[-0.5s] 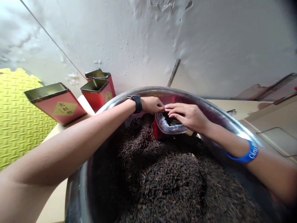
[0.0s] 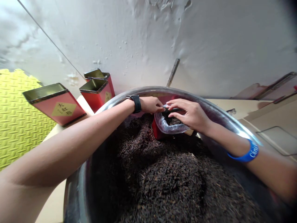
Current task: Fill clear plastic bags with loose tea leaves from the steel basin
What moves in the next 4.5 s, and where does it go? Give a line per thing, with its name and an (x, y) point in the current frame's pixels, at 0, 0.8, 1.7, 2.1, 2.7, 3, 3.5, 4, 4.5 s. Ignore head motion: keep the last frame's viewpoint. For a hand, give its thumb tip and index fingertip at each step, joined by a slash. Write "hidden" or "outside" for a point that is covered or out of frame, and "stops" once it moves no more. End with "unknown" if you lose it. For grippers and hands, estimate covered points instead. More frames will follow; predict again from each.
handful of dark tea leaves: hidden hidden hidden hidden hidden hidden (150, 176) (155, 167) (172, 119)
right hand: (170, 114)/(168, 111) (173, 113)/(165, 99) (161, 213)/(132, 169) (161, 213)/(131, 170) (161, 211)/(131, 185) (160, 206)/(132, 177) (154, 193)/(136, 172) (153, 175)/(148, 165) (169, 122)/(165, 116)

